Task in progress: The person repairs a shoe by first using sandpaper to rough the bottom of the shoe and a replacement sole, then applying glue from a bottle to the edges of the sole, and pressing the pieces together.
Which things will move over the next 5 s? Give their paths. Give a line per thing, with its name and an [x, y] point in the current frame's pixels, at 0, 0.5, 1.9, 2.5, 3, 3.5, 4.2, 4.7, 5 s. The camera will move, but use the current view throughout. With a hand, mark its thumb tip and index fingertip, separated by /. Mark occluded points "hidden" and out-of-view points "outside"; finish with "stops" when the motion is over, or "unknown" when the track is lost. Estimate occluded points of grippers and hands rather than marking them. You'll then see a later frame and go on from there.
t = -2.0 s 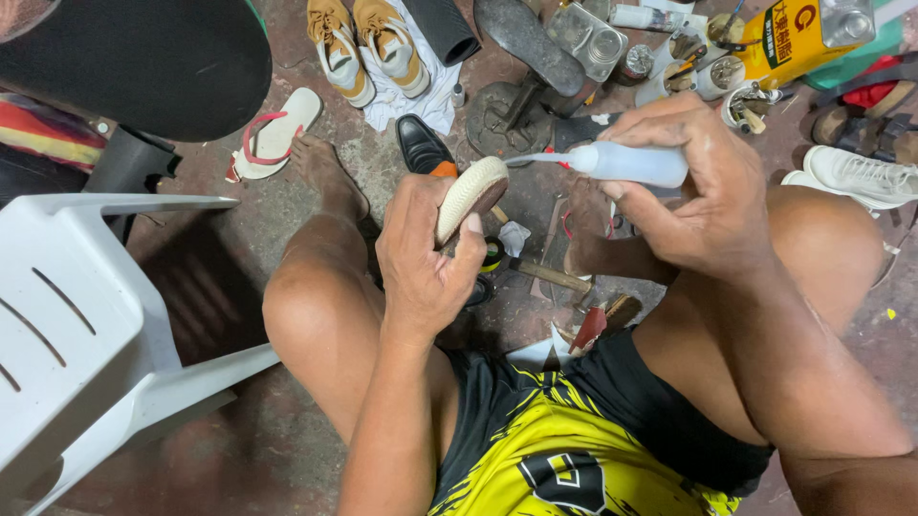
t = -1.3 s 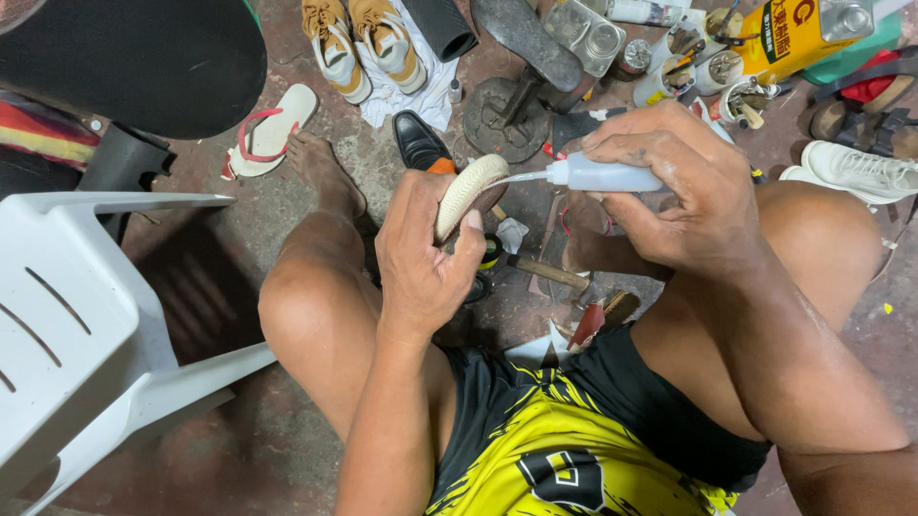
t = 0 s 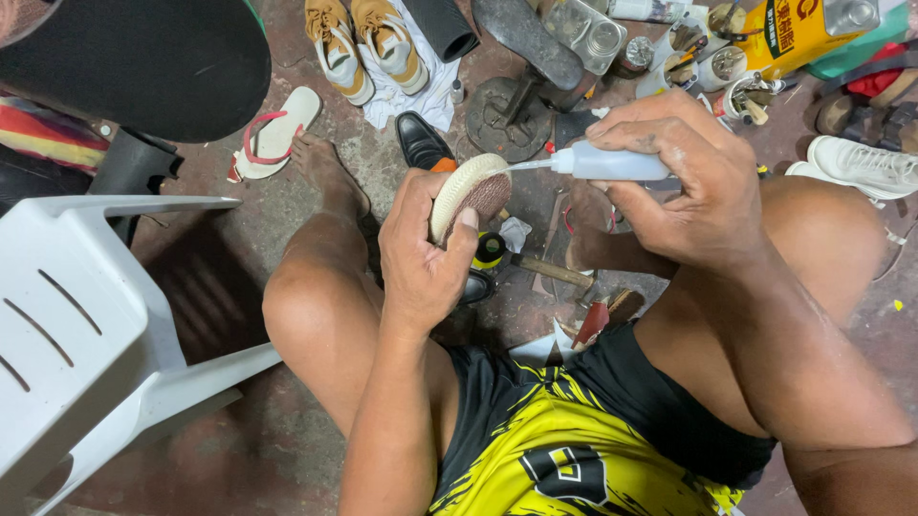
black sneaker with cream rim and brown sole: [473, 198] [472, 199] [493, 198] [502, 196] [509, 206] [489, 196] stops
small translucent glue bottle with nozzle: [610, 162] [606, 162] [558, 153] [554, 154] [563, 155] [605, 196] [576, 199] stops
left hand: [472, 213]/[460, 183] [467, 210]/[461, 183] [476, 179]/[483, 163] [474, 180]/[482, 159] [504, 196]/[488, 172] [438, 197]/[432, 162] [444, 193]/[434, 162] stops
right hand: [601, 169]/[608, 138] [601, 173]/[602, 142] [515, 180]/[535, 123] [509, 180]/[533, 130] [520, 184]/[538, 129] [560, 210]/[600, 163] [541, 207]/[572, 170] [557, 200]/[569, 168] [563, 200]/[567, 164]

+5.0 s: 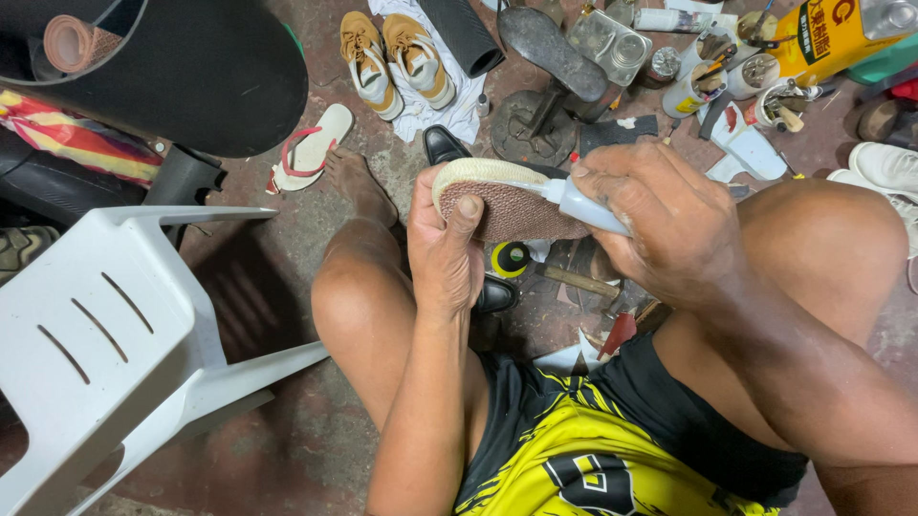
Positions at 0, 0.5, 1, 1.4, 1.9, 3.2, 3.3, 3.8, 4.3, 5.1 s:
black sneaker with cream rim and brown sole: [516, 204] [518, 203] [517, 202] [515, 202] [516, 201] [528, 210] [527, 210] [531, 208] [520, 209] [545, 226]
small translucent glue bottle with nozzle: [590, 206] [589, 205] [598, 199] [593, 202] [596, 200] [567, 163] [562, 158] [564, 154] [547, 179] [580, 141]
left hand: [467, 199]/[458, 172] [466, 198]/[459, 172] [452, 195]/[450, 171] [450, 195]/[447, 170] [440, 191]/[443, 165] [452, 183]/[467, 164] [450, 183]/[471, 163] [460, 186]/[472, 159] [478, 188]/[461, 162] [474, 177]/[468, 150]
right hand: [583, 207]/[585, 172] [586, 211]/[584, 171] [573, 198]/[597, 170] [583, 203]/[587, 170] [595, 206]/[591, 170] [526, 194]/[548, 139] [520, 194]/[543, 139] [522, 184]/[543, 142] [508, 199]/[534, 165] [543, 168]/[552, 140]

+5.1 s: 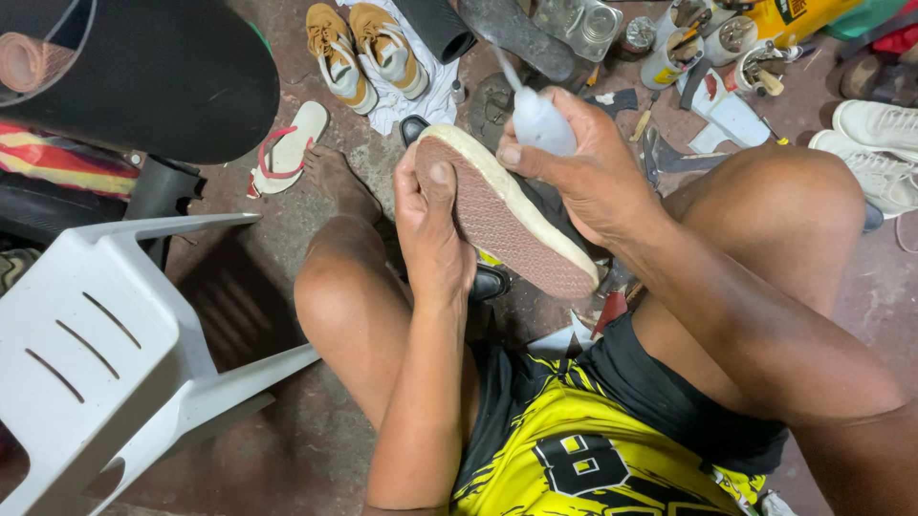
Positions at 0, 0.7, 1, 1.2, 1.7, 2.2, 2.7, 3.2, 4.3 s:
black sneaker with cream rim and brown sole: [514, 212] [522, 200] [521, 199] [521, 203] [523, 202] [525, 208] [475, 175] stops
small translucent glue bottle with nozzle: [541, 123] [539, 135] [531, 143] [529, 148] [534, 142] [540, 123] [567, 155] [545, 171] [584, 113]
left hand: [438, 167]/[433, 140] [487, 197]/[440, 132] [488, 201]/[439, 131] [489, 204]/[438, 130] [483, 204]/[444, 136] [496, 211]/[486, 154] [437, 190]/[412, 148] [436, 188]/[413, 150] [426, 182]/[412, 148]
right hand: [505, 154]/[514, 123] [499, 166]/[516, 133] [489, 171]/[509, 138] [490, 176]/[508, 141] [494, 174]/[514, 139] [510, 153]/[527, 115] [544, 171]/[568, 135] [523, 189]/[548, 151] [574, 115]/[593, 101]

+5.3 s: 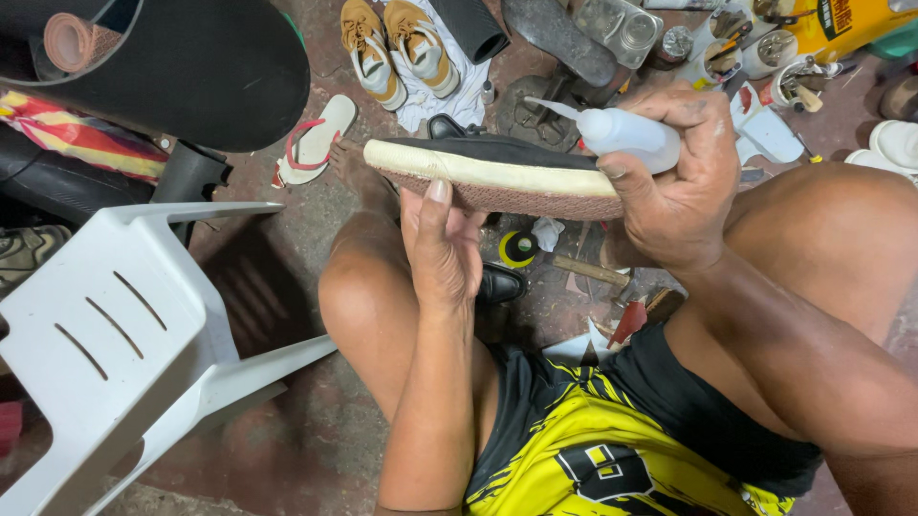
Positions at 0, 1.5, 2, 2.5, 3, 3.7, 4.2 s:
black sneaker with cream rim and brown sole: [502, 178] [506, 180] [476, 200] [464, 208] [448, 203] stops
small translucent glue bottle with nozzle: [627, 138] [578, 124] [557, 153] [597, 113] [534, 236] [513, 256] [514, 258]
left hand: [437, 189]/[427, 144] [419, 243]/[407, 115] [332, 217]/[397, 143] [325, 217]/[383, 160] [336, 242]/[377, 164] [341, 239]/[377, 159] [332, 235]/[371, 164]
right hand: [600, 166]/[646, 119] [595, 116]/[572, 118] [575, 142]/[556, 142] [583, 119]/[600, 99] [515, 251]/[536, 210] [500, 261]/[510, 235] [508, 262]/[514, 239]

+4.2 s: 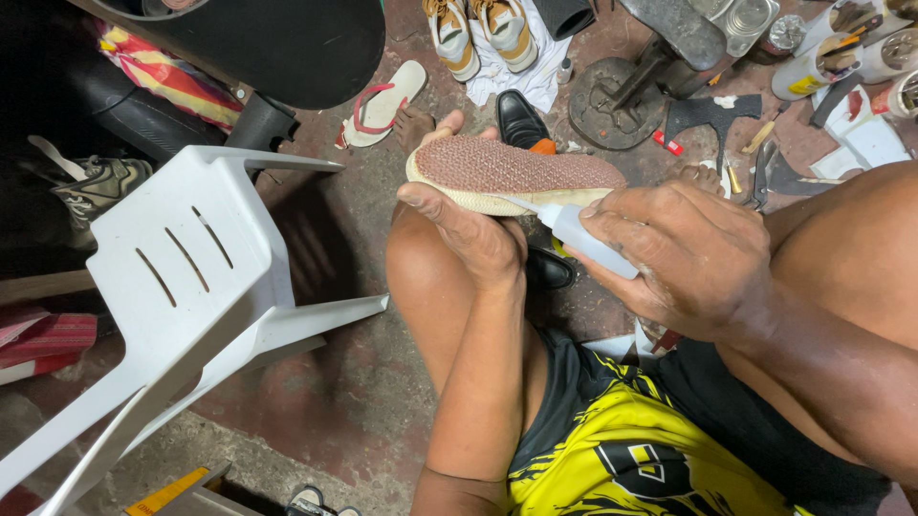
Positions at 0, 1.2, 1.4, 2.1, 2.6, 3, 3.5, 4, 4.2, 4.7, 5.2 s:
black sneaker with cream rim and brown sole: [516, 175] [516, 184] [515, 186] [533, 201] [527, 183] stops
small translucent glue bottle with nozzle: [590, 239] [612, 244] [629, 243] [615, 198] [604, 244] [595, 253] [589, 260] [592, 263] [593, 264] [599, 268] [585, 267]
left hand: [401, 197]/[443, 130] [368, 196]/[437, 130] [362, 192]/[439, 128] [400, 176]/[482, 141] [417, 206]/[462, 141] [415, 219]/[458, 141] [422, 216]/[463, 140] [418, 214]/[461, 141] [414, 215]/[461, 141] [431, 223]/[468, 142] [433, 226]/[467, 145]
right hand: [580, 243]/[596, 218] [604, 254]/[616, 226] [606, 249]/[631, 220] [599, 209]/[625, 172] [576, 256]/[613, 216] [573, 261]/[601, 227] [574, 266]/[587, 238] [582, 268]/[592, 242] [583, 270]/[594, 243] [583, 272]/[601, 247] [578, 275]/[588, 246]

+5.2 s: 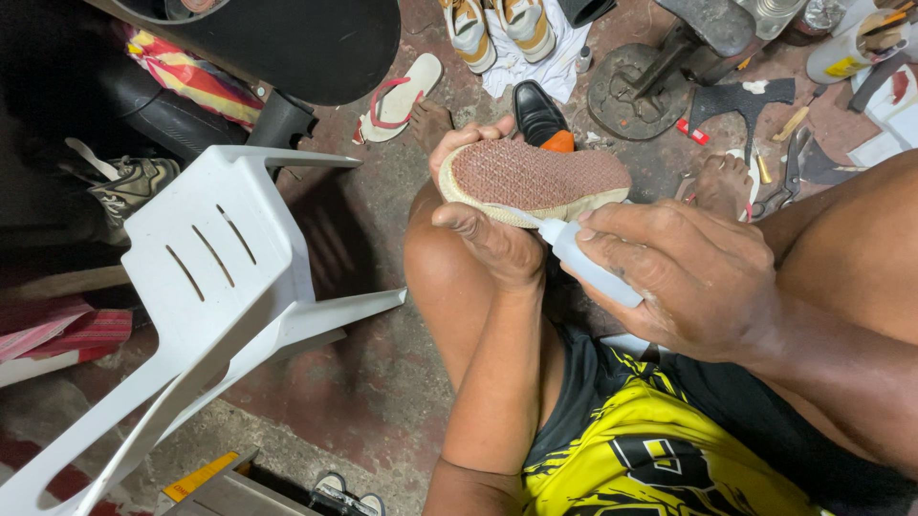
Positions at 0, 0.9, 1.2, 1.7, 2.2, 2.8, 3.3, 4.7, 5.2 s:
black sneaker with cream rim and brown sole: [534, 181] [534, 178] [535, 181] [534, 183] [535, 184] [538, 187] [569, 189] [548, 184] [554, 181]
small translucent glue bottle with nozzle: [591, 261] [606, 271] [596, 271] [587, 274] [587, 275] [655, 199] [605, 159] [599, 168] [599, 160]
left hand: [435, 221]/[470, 136] [436, 218]/[474, 137] [449, 232]/[481, 144] [450, 235]/[479, 142] [450, 229]/[479, 140] [412, 190]/[489, 129] [462, 158]/[531, 120] [470, 136]/[533, 116] [472, 142]/[533, 115]
right hand: [585, 269]/[593, 239] [599, 279]/[605, 247] [590, 276]/[599, 246] [593, 287]/[588, 252] [610, 310]/[592, 250] [618, 218]/[660, 178] [562, 178]/[587, 132] [562, 179]/[569, 147] [562, 175]/[568, 142]

